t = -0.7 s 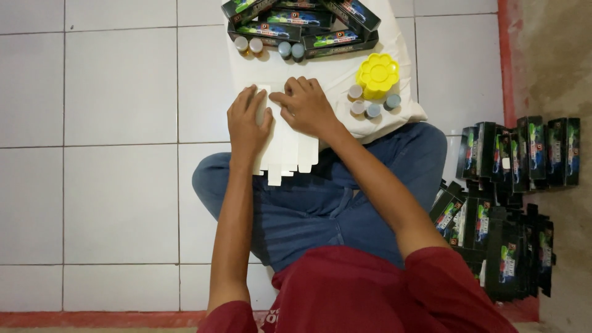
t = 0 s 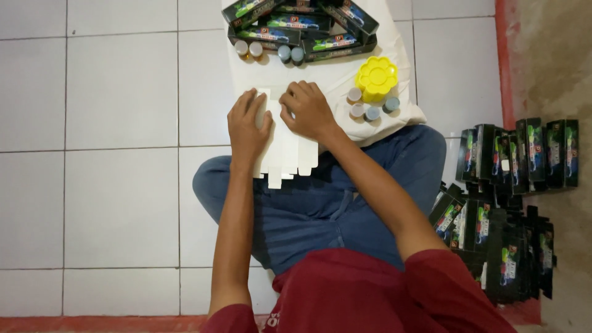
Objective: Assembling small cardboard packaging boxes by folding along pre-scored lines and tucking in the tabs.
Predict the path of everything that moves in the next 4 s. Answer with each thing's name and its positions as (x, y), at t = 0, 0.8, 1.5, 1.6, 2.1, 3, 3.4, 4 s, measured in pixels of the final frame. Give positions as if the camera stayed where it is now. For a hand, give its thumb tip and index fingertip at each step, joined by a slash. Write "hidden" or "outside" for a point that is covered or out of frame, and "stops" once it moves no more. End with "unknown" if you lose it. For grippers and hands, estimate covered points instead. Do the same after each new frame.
left hand: (269, 113)/(265, 96) (269, 113)/(265, 95) (268, 113)/(265, 96) (269, 113)/(265, 96) (269, 113)/(265, 96) (265, 111)/(252, 103) (270, 109)/(260, 100) (264, 103)/(259, 90)

